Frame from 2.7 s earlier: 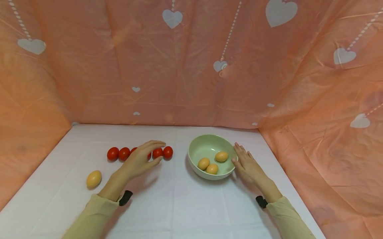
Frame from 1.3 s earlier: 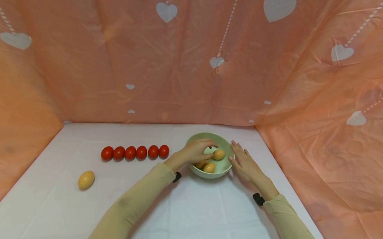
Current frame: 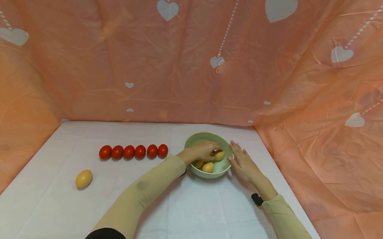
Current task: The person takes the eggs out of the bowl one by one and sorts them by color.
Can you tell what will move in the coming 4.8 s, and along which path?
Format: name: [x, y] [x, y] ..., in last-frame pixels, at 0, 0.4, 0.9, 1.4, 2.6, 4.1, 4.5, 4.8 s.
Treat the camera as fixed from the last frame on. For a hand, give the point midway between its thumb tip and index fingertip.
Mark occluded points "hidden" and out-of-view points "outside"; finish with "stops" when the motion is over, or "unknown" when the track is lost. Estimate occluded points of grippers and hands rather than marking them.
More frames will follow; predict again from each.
yellow egg: [218, 155] [217, 154] [217, 152] [213, 147] [174, 148] [110, 172] [102, 175] [100, 178]
left hand: [217, 155] [217, 154] [216, 151] [211, 148] [172, 148] [109, 173] [101, 175] [100, 178]

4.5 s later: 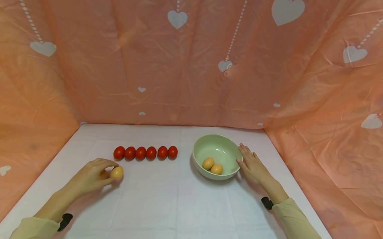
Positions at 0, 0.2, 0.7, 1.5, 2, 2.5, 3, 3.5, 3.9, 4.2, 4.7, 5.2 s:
left hand: [116, 174] [115, 177] [114, 178] [119, 169] [140, 160] [161, 153] [186, 149] [206, 150] [210, 157] [209, 161] stops

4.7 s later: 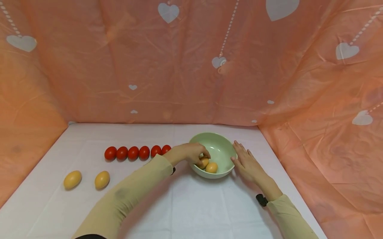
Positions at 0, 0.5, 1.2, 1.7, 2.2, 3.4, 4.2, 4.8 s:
yellow egg: [203, 163] [204, 162] [206, 155] [205, 152] [194, 151] [152, 160] [129, 173] [116, 179]
left hand: [204, 163] [204, 163] [206, 155] [205, 152] [194, 150] [152, 160] [128, 173] [118, 178]

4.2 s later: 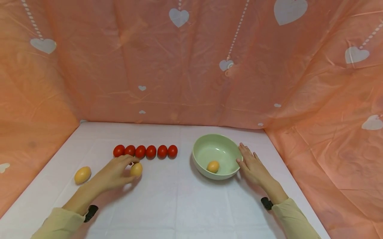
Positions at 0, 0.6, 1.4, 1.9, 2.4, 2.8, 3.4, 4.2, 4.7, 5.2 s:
yellow egg: [136, 171] [124, 176] stops
left hand: [136, 171] [126, 176] [125, 175] [127, 172] [140, 163] [155, 158] [178, 153] [203, 151] [212, 156] [213, 163]

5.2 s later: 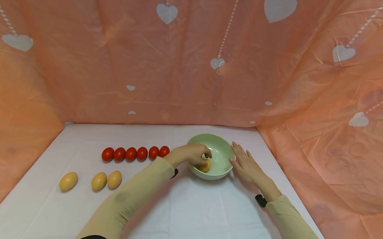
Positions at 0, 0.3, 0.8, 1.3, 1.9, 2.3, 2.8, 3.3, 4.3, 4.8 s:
yellow egg: [205, 165] [205, 166] [205, 165] [208, 162] [207, 158] [200, 155] [184, 157] [167, 161] [139, 170] [135, 174]
left hand: [206, 163] [207, 165] [207, 165] [209, 162] [208, 158] [201, 155] [185, 156] [168, 160] [141, 169] [138, 175]

